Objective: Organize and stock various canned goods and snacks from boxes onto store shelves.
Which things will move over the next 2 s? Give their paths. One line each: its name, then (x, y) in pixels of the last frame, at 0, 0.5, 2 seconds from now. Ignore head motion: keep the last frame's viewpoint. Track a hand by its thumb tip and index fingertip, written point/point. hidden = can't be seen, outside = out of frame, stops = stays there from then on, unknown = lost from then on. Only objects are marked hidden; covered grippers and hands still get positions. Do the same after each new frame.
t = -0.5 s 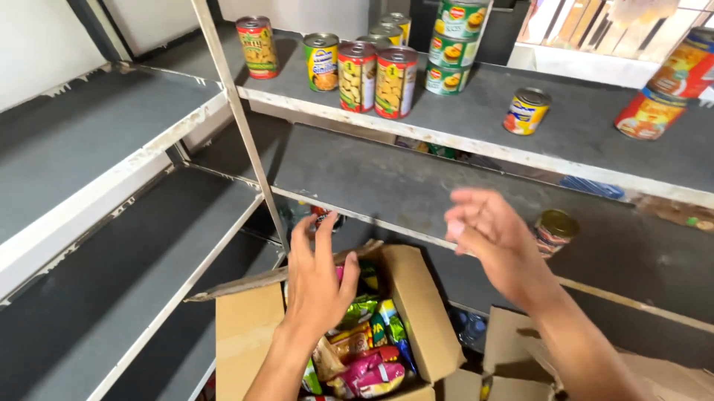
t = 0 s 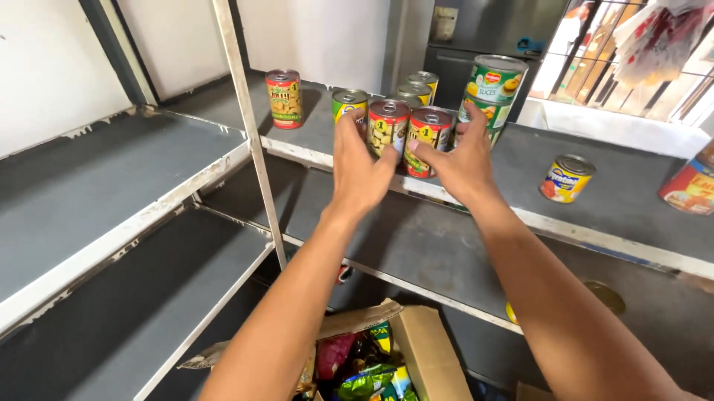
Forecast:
red Jolly mushroom can: (386, 129) (366, 119) (314, 102)
red Jolly mushroom can: (427, 143) (457, 135) (477, 128)
green and yellow can: (348, 108) (348, 108) (363, 130)
yellow and green giniling can: (406, 106) (406, 106) (407, 134)
right hand: (418, 144)/(478, 101) (430, 148)/(469, 131) (395, 152)/(417, 106)

